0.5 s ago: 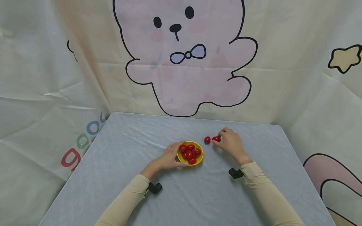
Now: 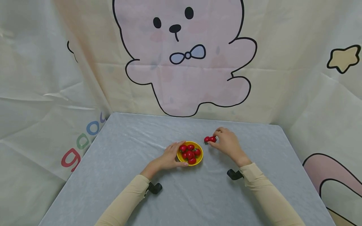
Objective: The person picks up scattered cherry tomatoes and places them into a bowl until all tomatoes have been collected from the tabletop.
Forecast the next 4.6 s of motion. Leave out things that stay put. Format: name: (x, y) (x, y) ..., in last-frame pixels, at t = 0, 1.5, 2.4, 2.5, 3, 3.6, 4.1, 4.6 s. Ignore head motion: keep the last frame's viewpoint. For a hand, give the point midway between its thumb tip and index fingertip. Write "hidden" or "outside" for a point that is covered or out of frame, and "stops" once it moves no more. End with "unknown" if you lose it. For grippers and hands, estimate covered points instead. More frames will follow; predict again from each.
red cherry tomato: (213, 139) (199, 151) (196, 158) stops
right hand: (214, 142) (200, 154) (200, 155) (200, 155) (204, 151) (208, 148) (211, 144) (211, 141)

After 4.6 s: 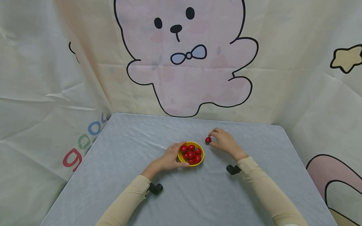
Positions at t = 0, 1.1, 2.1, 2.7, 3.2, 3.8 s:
red cherry tomato: (208, 140) (208, 140) (207, 137) (200, 139) (192, 146) (189, 152)
right hand: (212, 141) (210, 141) (209, 140) (202, 141) (194, 148) (190, 154)

